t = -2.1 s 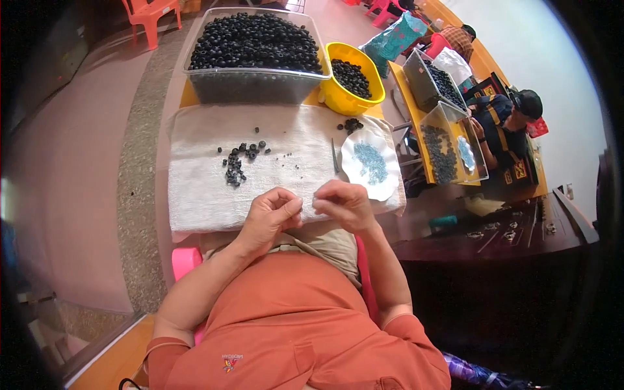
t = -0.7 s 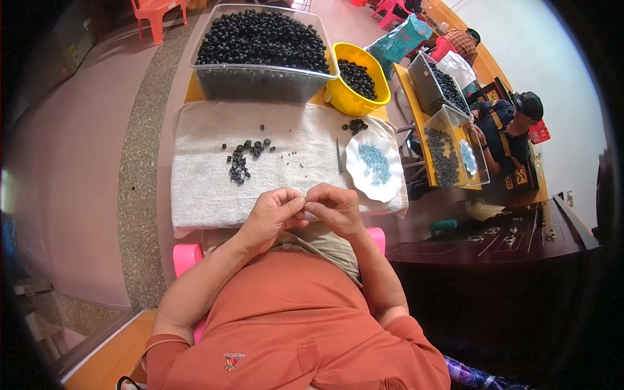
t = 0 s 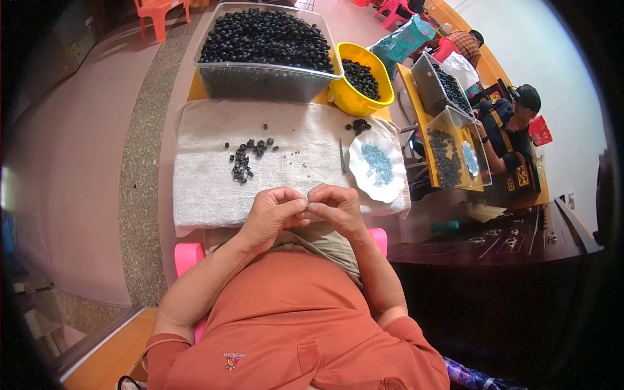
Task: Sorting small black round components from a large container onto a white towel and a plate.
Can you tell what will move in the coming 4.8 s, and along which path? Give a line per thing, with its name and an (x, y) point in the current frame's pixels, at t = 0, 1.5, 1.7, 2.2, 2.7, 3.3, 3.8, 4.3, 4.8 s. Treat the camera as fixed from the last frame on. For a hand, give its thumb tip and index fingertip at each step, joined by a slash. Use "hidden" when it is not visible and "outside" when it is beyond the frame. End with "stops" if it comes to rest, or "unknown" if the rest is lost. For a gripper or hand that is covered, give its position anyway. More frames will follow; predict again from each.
right hand: (312, 207)/(311, 203) (315, 208)/(314, 203) (333, 196)/(331, 191) (339, 188)/(339, 180) (306, 205)/(303, 197) (311, 198)/(309, 195) stops

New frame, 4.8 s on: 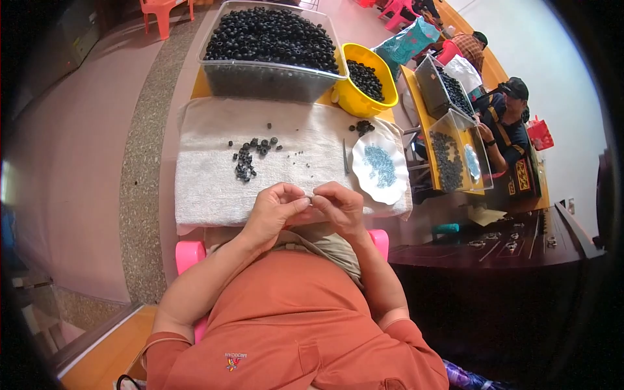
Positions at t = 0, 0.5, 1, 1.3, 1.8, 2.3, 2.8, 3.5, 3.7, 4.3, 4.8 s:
small black round component: (279, 147) (279, 147) (279, 147) (279, 147) (279, 147) (291, 150) (305, 165) (313, 177) (310, 186) (308, 194) (306, 193)
right hand: (315, 199)/(315, 194) (317, 205)/(312, 202) (319, 207)/(316, 208) (312, 208)/(308, 197) (293, 156)/(292, 147) (291, 153)/(289, 148) (308, 165)/(306, 160) (318, 175)/(315, 174) (316, 184)/(314, 183) (314, 191)/(311, 194) (312, 190)/(308, 192)

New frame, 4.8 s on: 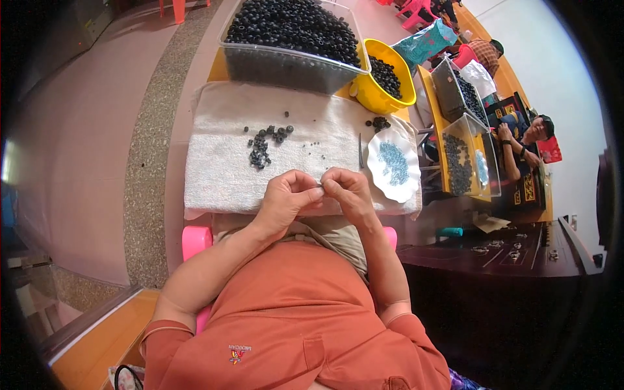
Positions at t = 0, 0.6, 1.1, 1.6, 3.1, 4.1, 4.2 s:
right hand: (326, 182)/(322, 184) (326, 184)/(323, 186) (326, 189)/(324, 189) (330, 192)/(326, 188) (327, 197)/(325, 194) (315, 194)/(322, 179) (316, 194)/(322, 179)

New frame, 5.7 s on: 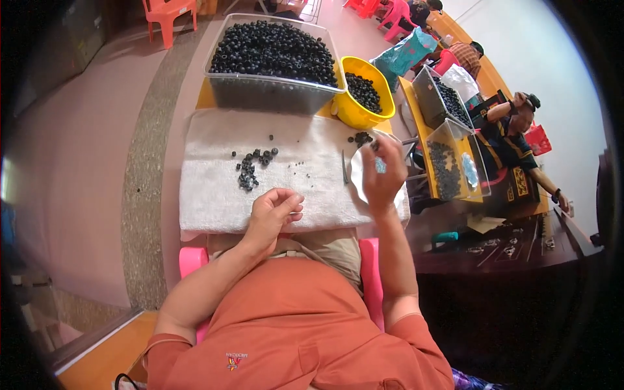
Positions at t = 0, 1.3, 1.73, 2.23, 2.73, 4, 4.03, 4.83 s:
small black round component: (274, 151) (274, 151) (274, 151) (275, 151) (294, 186) (303, 201) stops
left hand: (296, 197)/(297, 198) (300, 200)/(299, 200) (300, 199)/(300, 200) (300, 200)/(300, 201) (286, 188)/(288, 186) (298, 205)/(295, 197) stops
right hand: (366, 147)/(377, 137) (318, 77)/(319, 68) (316, 71)/(316, 63) (284, 158)/(276, 148) (297, 196)/(294, 182) (303, 210)/(301, 197) stops

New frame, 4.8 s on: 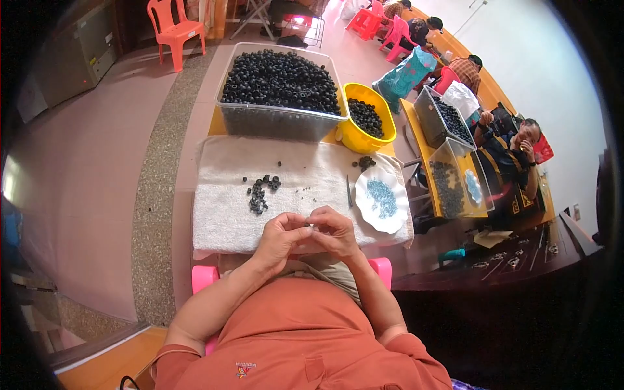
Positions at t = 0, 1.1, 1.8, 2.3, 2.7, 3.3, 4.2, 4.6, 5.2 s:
tiny pale blue insert: hidden hidden hidden hidden hidden (371, 211) (315, 230) hidden hidden
right hand: (311, 233)/(308, 222) (309, 232)/(312, 223) (380, 211)/(379, 207) (376, 209)/(374, 209) (377, 210)/(375, 212) (375, 211)/(373, 209) (319, 230)/(320, 231) (318, 227)/(316, 231) (317, 228)/(315, 228)

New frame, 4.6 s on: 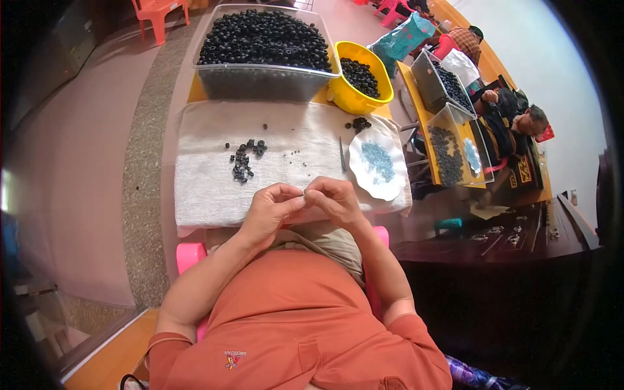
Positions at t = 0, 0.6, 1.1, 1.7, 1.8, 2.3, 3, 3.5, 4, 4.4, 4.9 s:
left hand: (302, 199)/(301, 194) (300, 196)/(302, 193) (296, 191)/(296, 188) (308, 204)/(309, 199) (307, 204)/(308, 199) (298, 192)/(297, 188) stops
right hand: (309, 194)/(307, 198) (308, 195)/(305, 195) (308, 184)/(306, 177) (258, 177)/(258, 168) (258, 177)/(258, 169) (296, 168)/(293, 161) (313, 172)/(312, 170) (312, 171)/(306, 167) (313, 174)/(308, 167) (312, 177)/(311, 172) (310, 184)/(311, 178)

